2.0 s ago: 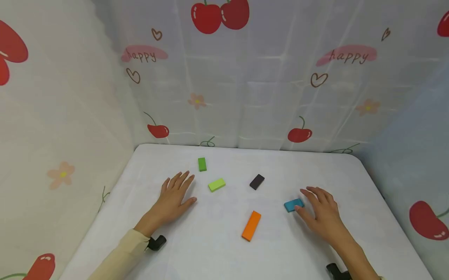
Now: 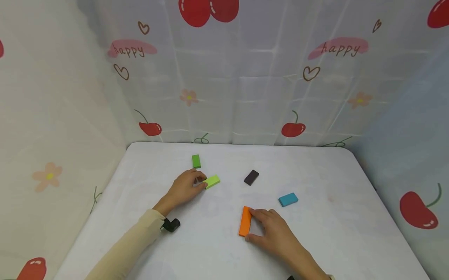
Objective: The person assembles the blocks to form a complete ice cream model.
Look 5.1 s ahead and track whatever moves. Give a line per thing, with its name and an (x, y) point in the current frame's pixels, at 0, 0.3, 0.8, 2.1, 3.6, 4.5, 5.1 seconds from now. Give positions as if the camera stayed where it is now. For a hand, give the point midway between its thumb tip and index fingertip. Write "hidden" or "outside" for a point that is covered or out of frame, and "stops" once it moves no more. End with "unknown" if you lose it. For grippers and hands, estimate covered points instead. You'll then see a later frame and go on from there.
light lime-green block: (212, 181) (213, 181) (213, 181) (233, 189) (240, 197) stops
left hand: (208, 182) (210, 183) (211, 183) (230, 189) (237, 196) stops
right hand: (250, 223) (250, 224) (248, 222) (246, 222) (244, 220) (243, 220) (245, 210)

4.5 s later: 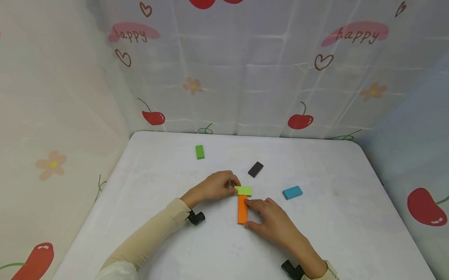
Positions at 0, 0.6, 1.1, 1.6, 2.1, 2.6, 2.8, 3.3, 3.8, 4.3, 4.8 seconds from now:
medium green block: (200, 152) (200, 152) (200, 152) (200, 152) (200, 151) (200, 151) (201, 151) (201, 150) (204, 150) (209, 153) (212, 155)
left hand: (240, 189) (240, 189) (240, 190) (226, 170) (205, 150) (204, 151) (205, 151) (202, 151) (203, 152) (206, 153) (210, 155)
right hand: (247, 213) (249, 204) stops

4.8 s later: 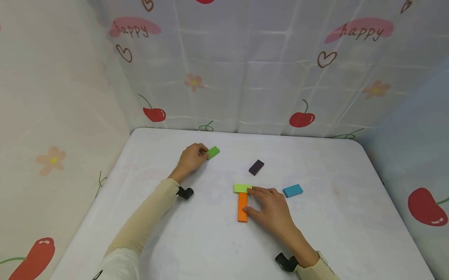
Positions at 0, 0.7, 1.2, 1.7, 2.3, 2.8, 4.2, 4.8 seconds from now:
medium green block: (213, 152) (223, 157) (229, 162) (235, 168) (241, 173) (243, 178) stops
left hand: (211, 153) (220, 157) (226, 162) (233, 169) (238, 173) (241, 177) stops

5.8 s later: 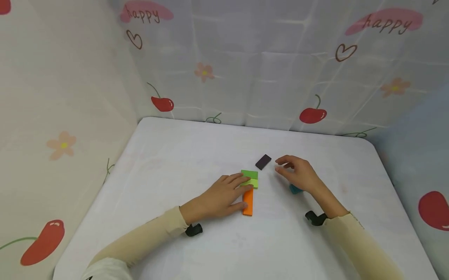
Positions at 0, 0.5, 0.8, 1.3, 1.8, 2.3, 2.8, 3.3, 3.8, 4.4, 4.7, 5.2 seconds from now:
dark brown block: (263, 162) (263, 162) (263, 162) (262, 164) (261, 164) (259, 165) (255, 164) (252, 166) stops
right hand: (278, 166) (271, 159) (269, 159) (271, 163) (269, 164) (266, 164) (262, 164) (258, 165) (256, 165) (254, 166) (254, 166) (267, 163)

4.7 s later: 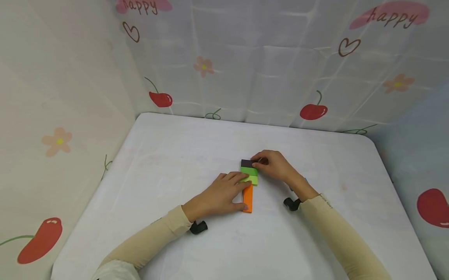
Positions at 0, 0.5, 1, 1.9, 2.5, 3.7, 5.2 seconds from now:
blue block: (296, 186) (296, 186) (296, 186) (300, 184) (297, 183) (283, 168) (266, 156)
right hand: (254, 163) (267, 160) (292, 171) (308, 182) (306, 182) (291, 168) (274, 156)

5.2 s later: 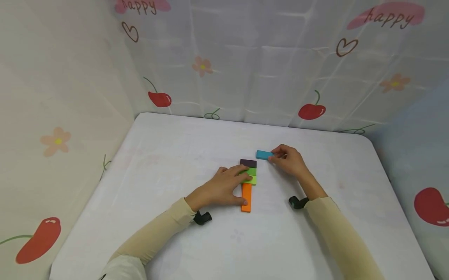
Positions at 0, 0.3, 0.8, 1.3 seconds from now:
blue block: (265, 156) (262, 155) (256, 155) (251, 156)
right hand: (273, 155) (271, 155) (264, 153) (259, 153)

